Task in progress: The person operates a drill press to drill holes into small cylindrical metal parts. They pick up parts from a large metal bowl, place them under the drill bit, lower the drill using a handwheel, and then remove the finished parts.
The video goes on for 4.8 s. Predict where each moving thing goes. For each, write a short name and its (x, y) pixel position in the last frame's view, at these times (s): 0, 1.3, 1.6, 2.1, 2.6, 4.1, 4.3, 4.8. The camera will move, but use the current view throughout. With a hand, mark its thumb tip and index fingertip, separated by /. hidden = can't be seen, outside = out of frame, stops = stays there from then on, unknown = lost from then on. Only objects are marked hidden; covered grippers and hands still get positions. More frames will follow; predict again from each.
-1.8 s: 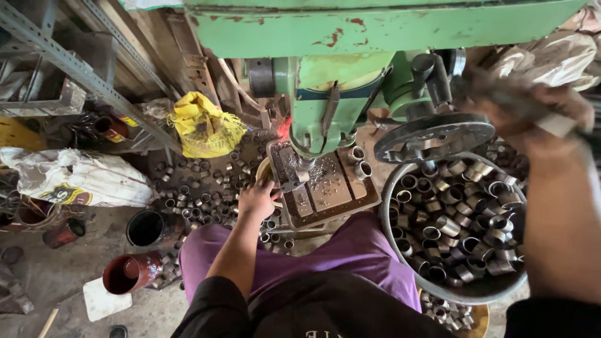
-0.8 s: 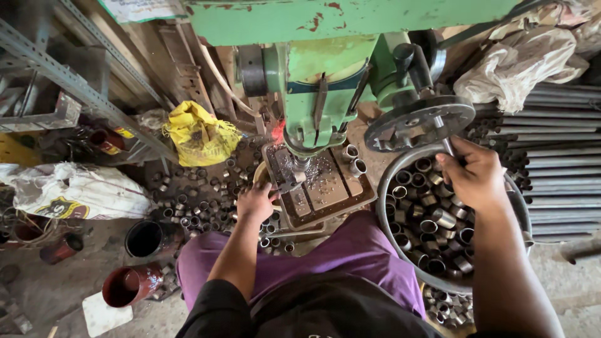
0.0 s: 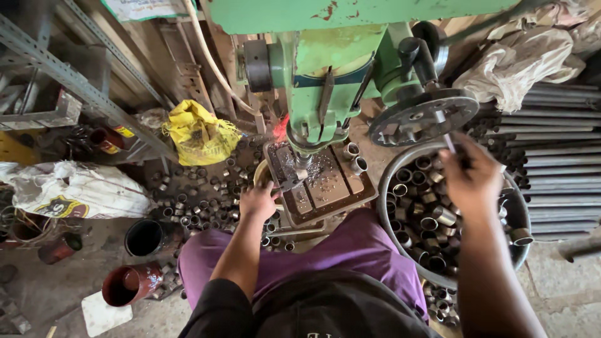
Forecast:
red-handled pliers: (285, 187) (259, 188) (228, 201) (250, 202) (310, 215) (285, 188) stops
three-spoke drill feed lever: (435, 47) (447, 65) (447, 65) (447, 65) (447, 65) (445, 57) stops
short metal sleeve: (300, 174) (269, 168) hidden hidden hidden hidden hidden hidden
short metal sleeve: hidden hidden (450, 217) (401, 189) (339, 200) (302, 175) stops
left hand: (279, 193)/(271, 188) (254, 209)/(250, 195) (229, 212)/(220, 204) (254, 214)/(248, 207) (300, 229)/(297, 221) (277, 196)/(273, 183) stops
right hand: (448, 154)/(452, 140) (453, 221)/(462, 215) (439, 215)/(464, 215) (404, 192)/(408, 187) (347, 198)/(345, 190) (483, 157)/(481, 127) (472, 160)/(470, 139) (476, 157)/(471, 142)

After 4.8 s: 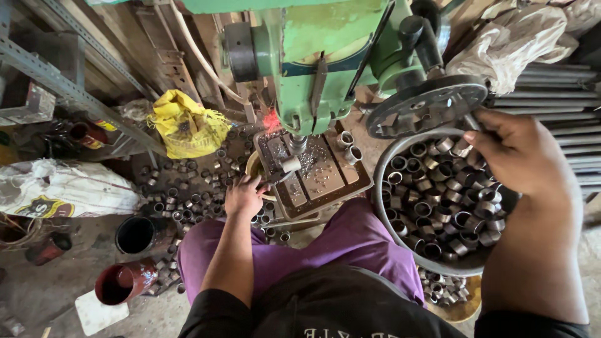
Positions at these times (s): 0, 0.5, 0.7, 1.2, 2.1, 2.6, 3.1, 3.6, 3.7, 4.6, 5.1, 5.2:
right hand: (468, 139)/(462, 124) (436, 137)/(434, 122) (445, 138)/(441, 122) (426, 133)/(430, 124) (421, 134)/(422, 130) (421, 131)/(422, 135) (454, 73)/(436, 66) (435, 29)/outside (459, 42)/outside (437, 136)/(432, 124) (416, 131)/(416, 129) (417, 131)/(419, 131)

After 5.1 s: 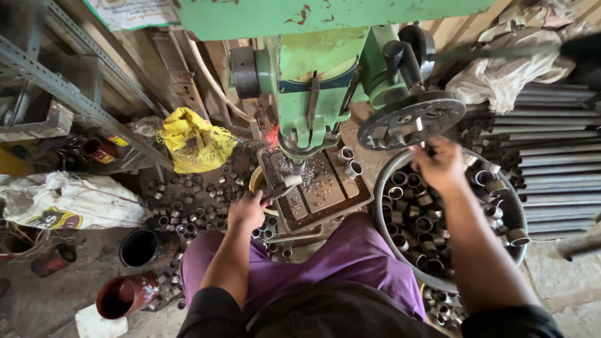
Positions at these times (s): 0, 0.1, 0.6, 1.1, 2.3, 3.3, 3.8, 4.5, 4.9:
red-handled pliers: (276, 194) (276, 193) (276, 193) (261, 190) (277, 209) (280, 198) (300, 205) (314, 210) (315, 212)
three-spoke drill feed lever: (424, 54) (425, 55) (429, 63) (429, 77) stops
short metal sleeve: (293, 180) (292, 180) (291, 175) (275, 175) hidden hidden hidden hidden hidden
short metal sleeve: hidden hidden hidden hidden (351, 201) (296, 186) (320, 191) (343, 194) (343, 198)
left hand: (269, 201)/(259, 196) (270, 200)/(259, 195) (266, 205)/(259, 195) (249, 203)/(243, 193) (273, 216)/(280, 215) (275, 203)/(268, 191) (281, 219)/(286, 206) (290, 225)/(308, 216) (303, 216)/(301, 203)
right hand: (411, 147)/(411, 145) (411, 146)/(414, 147) (516, 182)/outside (485, 206)/(492, 200) (355, 196)/(355, 197) (372, 198)/(371, 186) (388, 193)/(385, 175) (347, 186)/(347, 180) (343, 186)/(346, 200)

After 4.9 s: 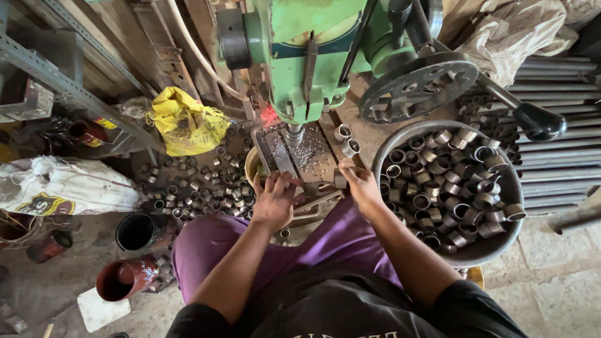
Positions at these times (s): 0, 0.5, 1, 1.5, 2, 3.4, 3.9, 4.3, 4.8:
red-handled pliers: (314, 192) (290, 182) (273, 173) stops
three-spoke drill feed lever: (435, 39) (435, 39) (431, 34) (436, 18) (434, 17) (428, 18) (427, 17) (426, 20) (431, 32)
short metal sleeve: (342, 178) (307, 168) (288, 159) stops
left hand: (301, 197)/(299, 184) (281, 191)/(275, 179) (268, 181)/(260, 172) stops
right hand: (342, 166)/(344, 181) (349, 168)/(351, 159) (503, 116)/(510, 96) (460, 126)/(464, 95) (457, 130)/(463, 105) (423, 120)/(427, 124) (420, 117)/(422, 122) (415, 118)/(418, 122) (422, 75)/(410, 76)

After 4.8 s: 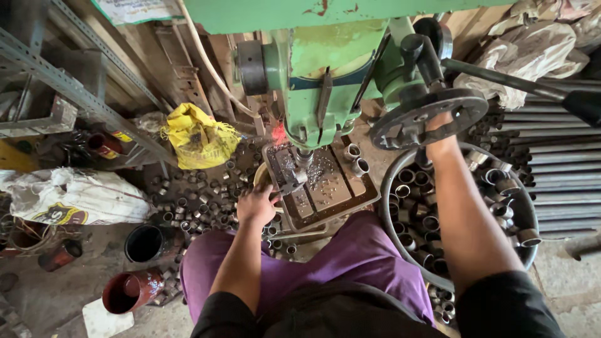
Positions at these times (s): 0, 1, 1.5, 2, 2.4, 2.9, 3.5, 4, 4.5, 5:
red-handled pliers: (285, 189) (286, 188) (287, 190) (286, 190) (284, 187) (278, 185) (223, 207) (267, 205) (310, 214) (309, 217)
three-spoke drill feed lever: (441, 54) (444, 47) (441, 44) (440, 43) (441, 39) (451, 62) (459, 78) stops
short metal sleeve: hidden hidden hidden hidden hidden hidden hidden (396, 195) (338, 198) (329, 203)
left hand: (278, 197)/(272, 192) (279, 197)/(272, 189) (279, 197)/(272, 188) (279, 197)/(271, 190) (279, 196)/(270, 187) (271, 195)/(264, 184) (232, 217)/(225, 213) (257, 222)/(263, 218) (285, 238)/(299, 218) (280, 240)/(296, 226)
right hand: (433, 98)/(420, 98) (467, 129)/(451, 118) (444, 137)/(445, 126) (437, 138)/(437, 124) (464, 146)/(483, 124) (527, 191)/outside (438, 212)/(440, 205) (408, 195)/(404, 186) (348, 197)/(343, 195) (337, 204)/(335, 206)

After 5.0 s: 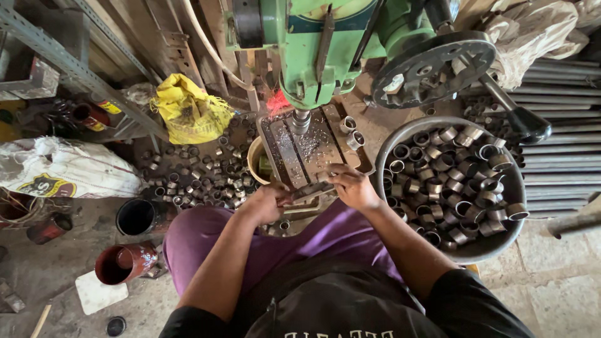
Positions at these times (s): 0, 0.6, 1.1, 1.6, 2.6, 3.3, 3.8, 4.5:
red-handled pliers: (304, 192) (279, 170) (281, 164) stops
three-spoke drill feed lever: (454, 26) (454, 26) (449, 10) (457, 8) (453, 0) (451, 3) outside outside
short metal sleeve: (324, 177) (295, 157) (295, 149) stops
left hand: (274, 213)/(291, 201) (272, 177)/(264, 171) (272, 172)/(266, 160) stops
right hand: (332, 179)/(330, 181) (411, 152)/(403, 152) (471, 110)/(486, 91) (459, 118)/(453, 109) (471, 116)/(470, 119) (439, 111)/(442, 110) (460, 118)/(467, 107) (435, 107)/(443, 95)

